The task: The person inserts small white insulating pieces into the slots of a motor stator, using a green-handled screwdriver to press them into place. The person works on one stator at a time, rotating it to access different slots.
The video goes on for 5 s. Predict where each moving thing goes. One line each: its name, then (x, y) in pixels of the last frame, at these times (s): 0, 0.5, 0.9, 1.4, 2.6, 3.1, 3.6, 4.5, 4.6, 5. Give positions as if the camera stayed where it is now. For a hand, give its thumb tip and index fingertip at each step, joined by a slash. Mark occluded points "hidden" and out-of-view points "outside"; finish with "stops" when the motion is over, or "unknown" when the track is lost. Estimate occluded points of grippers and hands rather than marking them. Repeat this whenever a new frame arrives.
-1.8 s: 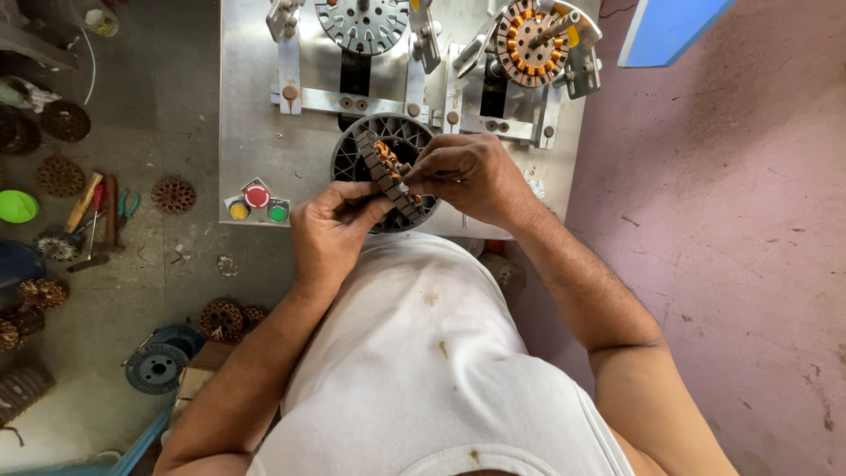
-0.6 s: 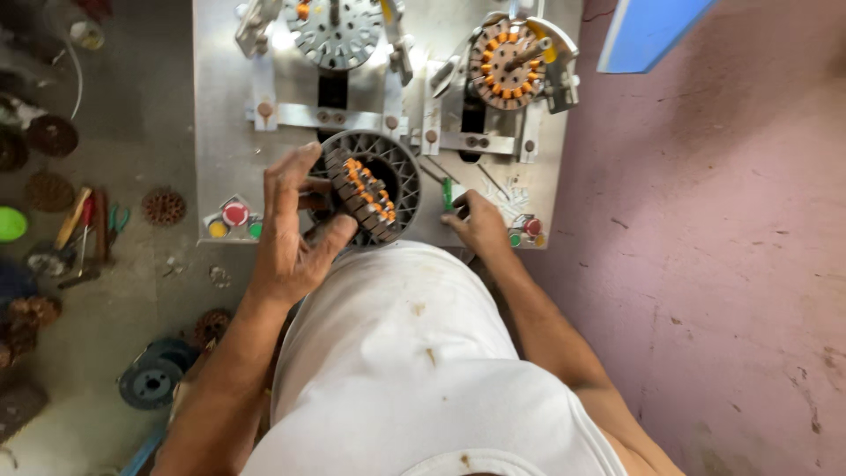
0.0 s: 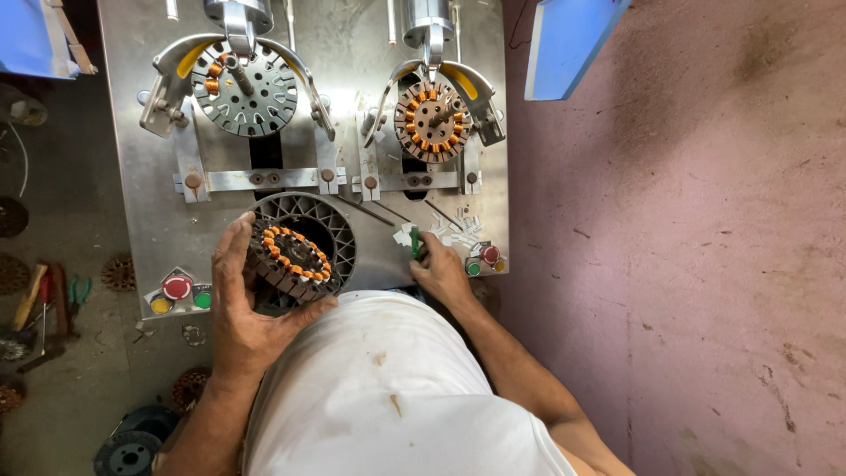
copper-wound motor stator: (291, 260) (303, 250) (305, 246) (301, 252) (293, 265) (294, 268) (294, 280) (300, 253) stops
green-handled screwdriver: (415, 245) (508, 244) (498, 237) (489, 228) (476, 223) (362, 260) (363, 268) (353, 259) (358, 239) (372, 260)
left hand: (336, 307)/(249, 227) (294, 288)/(269, 222) (293, 284)/(273, 224) (291, 291)/(262, 223) (286, 299)/(243, 228) (287, 286)/(246, 220) (292, 284)/(255, 219) (302, 271)/(286, 220) stops
right hand: (414, 263)/(419, 238) (494, 246)/(500, 247) (482, 244)/(490, 238) (471, 235)/(482, 232) (454, 228)/(471, 217) (347, 266)/(363, 241) (341, 269)/(368, 239) (330, 259)/(361, 241) (334, 250)/(367, 229) (346, 259)/(378, 246)

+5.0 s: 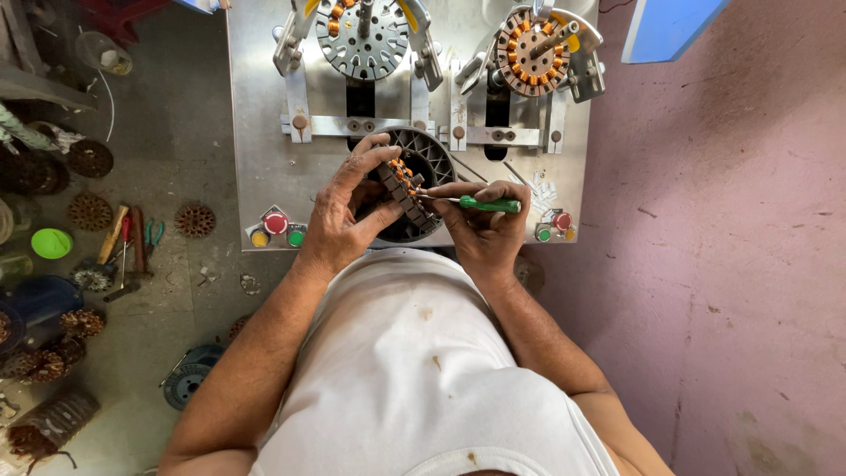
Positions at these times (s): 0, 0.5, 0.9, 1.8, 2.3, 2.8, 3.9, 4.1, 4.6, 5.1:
green-handled screwdriver: (476, 204) (450, 185) (450, 180) (415, 126) (415, 137) (472, 143) (463, 197) stops
small white insulating piece: hidden hidden hidden hidden hidden hidden hidden (509, 196) (521, 232) (517, 227)
left hand: (401, 209)/(398, 154) (395, 211)/(394, 158) (413, 228)/(373, 179) (418, 227)/(380, 202) (415, 233)/(384, 203) (413, 227)/(368, 192) (431, 230)/(386, 173) (458, 243)/(445, 223) (510, 236)/(508, 226) (514, 227)/(515, 208)
right hand: (445, 203)/(481, 191) (425, 194)/(454, 174) (424, 187)/(457, 162) (405, 160)/(411, 101) (402, 171)/(420, 120) (438, 168)/(454, 133) (504, 199)/(513, 191) (511, 197)/(513, 194) (526, 241)/(537, 231) (525, 238)/(525, 213)

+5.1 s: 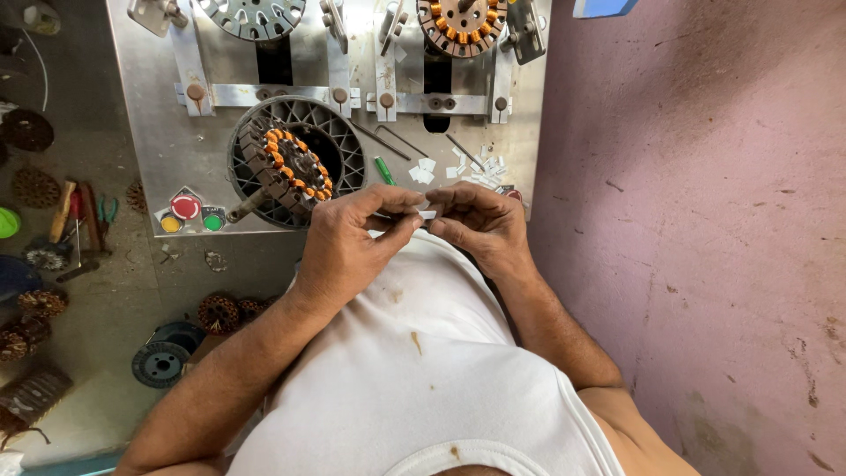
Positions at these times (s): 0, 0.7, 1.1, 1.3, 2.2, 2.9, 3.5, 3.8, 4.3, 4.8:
copper-wound motor stator: (286, 165) (286, 165) (286, 165) (286, 165) (286, 165) (302, 169) (307, 168) (306, 169) (303, 168) (301, 164)
small white insulating piece: (427, 214) (403, 222) (382, 211) (377, 212) (360, 220) (326, 188) (328, 179) stops
left hand: (418, 216)/(419, 195) (403, 227)/(392, 222) (374, 225)/(371, 206) (368, 224)/(363, 208) (353, 237)/(344, 220) (303, 205)/(259, 127) (309, 195)/(274, 132) (306, 194)/(274, 136) stops
right hand: (440, 225)/(440, 198) (410, 229)/(412, 219) (395, 223)/(391, 200) (387, 224)/(383, 200) (371, 234)/(368, 219) (339, 194)/(331, 181) (341, 186)/(338, 178) (339, 187)/(330, 180) (327, 191)/(324, 178) (332, 190)/(336, 178)

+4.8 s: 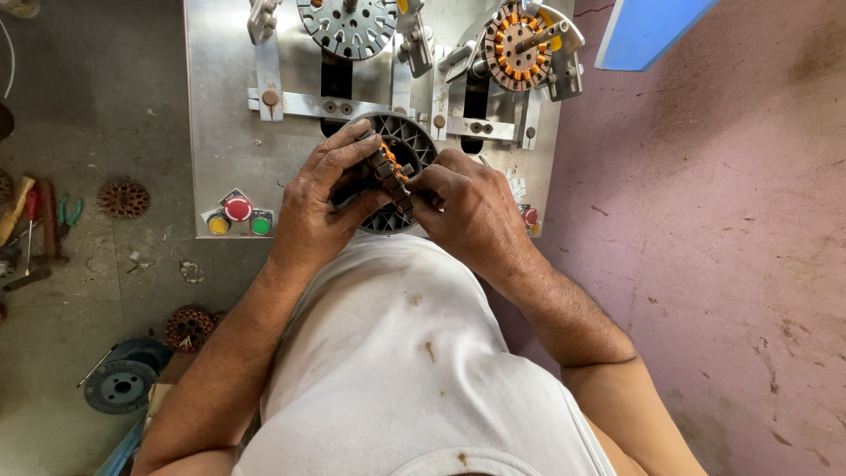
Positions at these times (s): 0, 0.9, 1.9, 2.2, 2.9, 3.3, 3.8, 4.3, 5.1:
copper-wound motor stator: (387, 173) (386, 172) (383, 172) (380, 172) (380, 173) (386, 174) (393, 179) (420, 165) (375, 175)
left hand: (391, 198)/(378, 145) (391, 199)/(377, 146) (386, 201)/(368, 180) (377, 196)/(363, 182) (376, 196)/(367, 185) (366, 188)/(361, 181) (415, 232)/(359, 120) (415, 220)/(384, 125) (372, 206)/(353, 139)
right hand: (415, 199)/(419, 189) (414, 199)/(419, 194) (409, 190)/(407, 181) (405, 184)/(406, 175) (400, 180)/(403, 156) (435, 182)/(438, 159) (502, 226)/(511, 214) (507, 211)/(512, 202) (475, 194)/(486, 186)

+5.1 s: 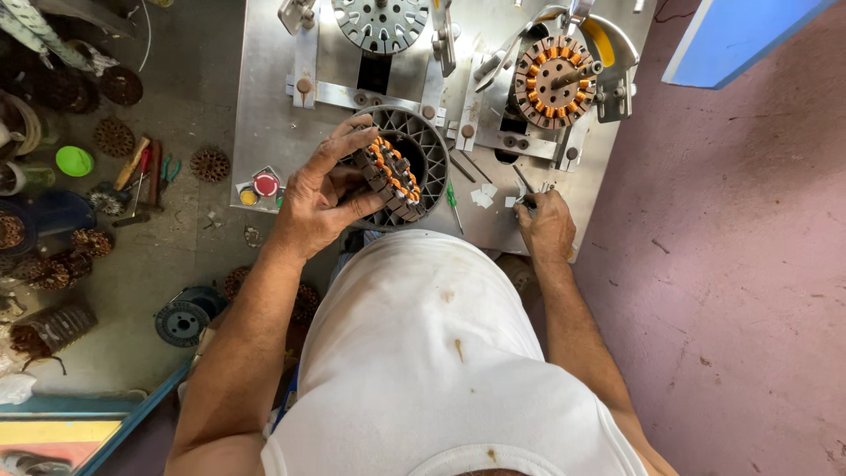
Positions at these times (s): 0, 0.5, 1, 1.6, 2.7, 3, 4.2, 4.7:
green-handled screwdriver: (453, 205) (453, 205) (464, 206) (460, 201) (457, 202) (442, 184) (409, 131) (461, 130)
left hand: (385, 206)/(371, 136) (380, 199)/(367, 135) (389, 206)/(365, 120) (390, 201)/(373, 130) (378, 205)/(369, 150) (377, 210)/(371, 155) (395, 226)/(365, 197) (394, 223)/(366, 199)
right hand: (515, 207)/(528, 199) (443, 187)/(447, 175) (454, 211)/(464, 192) (423, 196)/(459, 184) (414, 196)/(444, 189) (404, 190)/(430, 176) (388, 165)/(400, 109) (417, 155)/(436, 120)

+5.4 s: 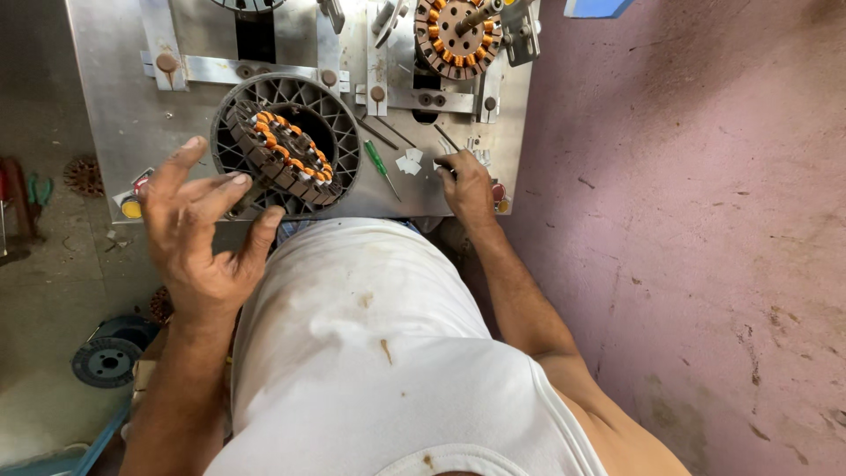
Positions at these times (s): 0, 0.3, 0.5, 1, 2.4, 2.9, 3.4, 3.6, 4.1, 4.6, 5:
copper-wound motor stator: (282, 155) (282, 155) (282, 155) (282, 155) (282, 155) (282, 155) (299, 157) stops
small white insulating piece: hidden hidden hidden (431, 179) (339, 226) (325, 237) (302, 163) (304, 159) (296, 167) (304, 169) (295, 163)
left hand: (282, 211)/(239, 180) (280, 215)/(249, 197) (293, 220)/(265, 201) (394, 243)/(387, 215) (336, 242)/(324, 224) (319, 247)/(309, 240) (289, 196)/(242, 131) (288, 188)/(247, 129) (284, 183)/(254, 136) (284, 182)/(249, 132) (275, 180)/(233, 137)
right hand: (437, 170)/(438, 160) (447, 164)/(457, 155) (445, 168)/(456, 159) (440, 179)/(436, 178) (349, 235)/(344, 215) (334, 243)/(332, 231) (316, 169)/(307, 156) (318, 164)/(311, 155) (308, 172)/(299, 162) (308, 167)/(307, 159) (305, 162)/(299, 153)

